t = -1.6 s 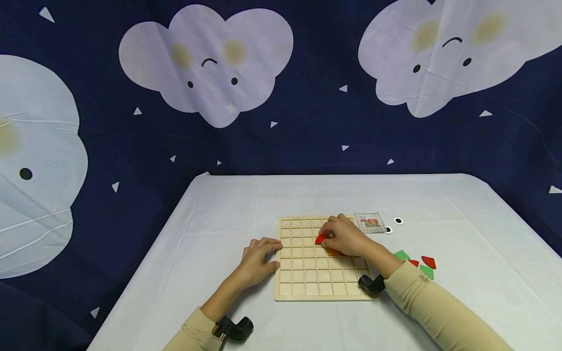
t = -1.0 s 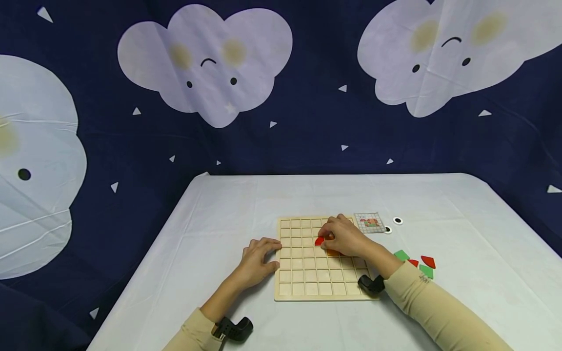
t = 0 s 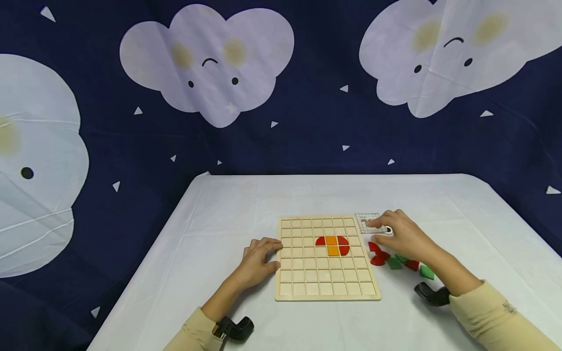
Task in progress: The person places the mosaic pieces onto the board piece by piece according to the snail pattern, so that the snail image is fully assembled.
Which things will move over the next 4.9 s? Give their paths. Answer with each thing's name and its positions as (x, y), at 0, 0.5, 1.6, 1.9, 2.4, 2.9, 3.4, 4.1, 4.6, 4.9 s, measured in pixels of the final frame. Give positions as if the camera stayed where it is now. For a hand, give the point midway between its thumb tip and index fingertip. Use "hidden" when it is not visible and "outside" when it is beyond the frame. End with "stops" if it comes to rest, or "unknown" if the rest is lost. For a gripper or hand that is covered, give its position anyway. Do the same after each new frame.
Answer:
red quarter-circle mosaic piece: (429, 262) (429, 262) (429, 262) (429, 260) (394, 250) (345, 244) (322, 248) stops
right hand: (373, 234) (422, 252) (435, 266) (434, 264) (398, 254) (350, 248) (327, 250) (325, 252) (325, 252) (331, 246)

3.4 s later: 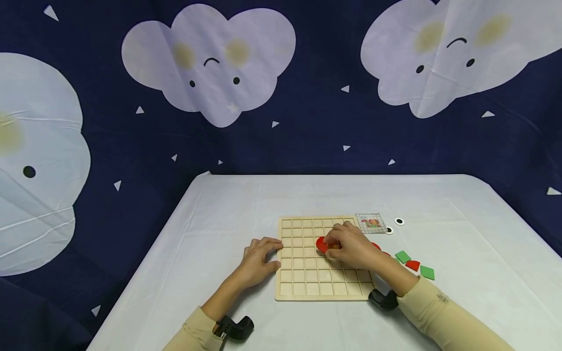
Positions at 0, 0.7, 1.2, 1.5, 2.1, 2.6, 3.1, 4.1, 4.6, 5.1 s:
green square mosaic piece: (395, 264) (395, 264) (395, 264) (395, 264) (395, 264) (395, 263) (395, 263) (357, 255) (335, 258) (335, 261)
right hand: (327, 251) (325, 252) (325, 252) (332, 246) (385, 249) (395, 265) (395, 265) (358, 258) (337, 261) (336, 264)

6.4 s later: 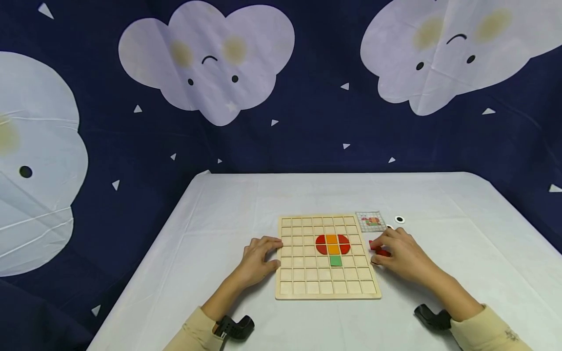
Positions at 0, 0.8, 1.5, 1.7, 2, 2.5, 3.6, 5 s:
red quarter-circle mosaic piece: (384, 253) (384, 253) (382, 252) (381, 252) (382, 253) (382, 253) (348, 259) (348, 261)
right hand: (373, 254) (389, 255) (383, 255) (384, 255) (384, 255) (383, 254) (347, 262) (388, 255)

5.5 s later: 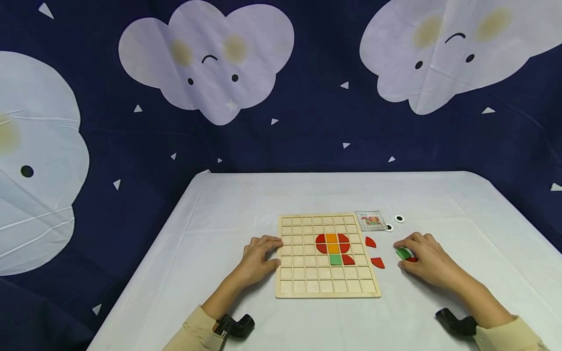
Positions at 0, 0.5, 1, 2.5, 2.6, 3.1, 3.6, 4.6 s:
green square mosaic piece: (403, 253) (409, 255) (398, 250) (322, 257) stops
right hand: (398, 256) (408, 257) (398, 252) (320, 261) (320, 261) (320, 262) (342, 253) (382, 264)

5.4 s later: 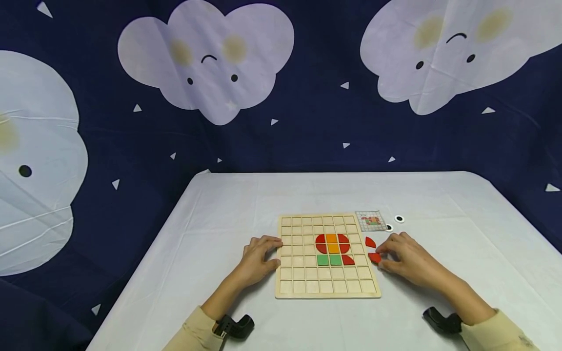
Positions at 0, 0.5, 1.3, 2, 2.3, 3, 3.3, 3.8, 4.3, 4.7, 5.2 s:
red quarter-circle mosaic piece: (375, 257) (333, 257) (310, 259) stops
green square mosaic piece: (432, 273) (432, 273) (432, 273) (432, 273) (432, 273) (432, 273) (432, 273) (432, 273) (426, 266) (378, 250) (322, 244)
right hand: (379, 261) (337, 260) (314, 264) (315, 263) (327, 259) (412, 263) (427, 271) (432, 275) (425, 268) (378, 252) (321, 247)

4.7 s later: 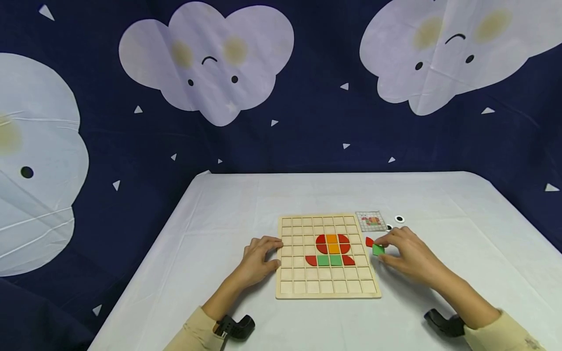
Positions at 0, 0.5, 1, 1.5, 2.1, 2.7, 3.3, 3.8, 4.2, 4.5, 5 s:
green square mosaic piece: (378, 250) (322, 244) (309, 248) stops
red quarter-circle mosaic piece: (370, 242) (370, 242) (370, 242) (370, 242) (370, 242) (370, 242) (370, 242) (370, 241) (361, 238) (339, 235) (308, 236)
right hand: (379, 252) (322, 247) (309, 250) (308, 251) (316, 244) (362, 236) (371, 243) (370, 243) (360, 239) (338, 237) (306, 238)

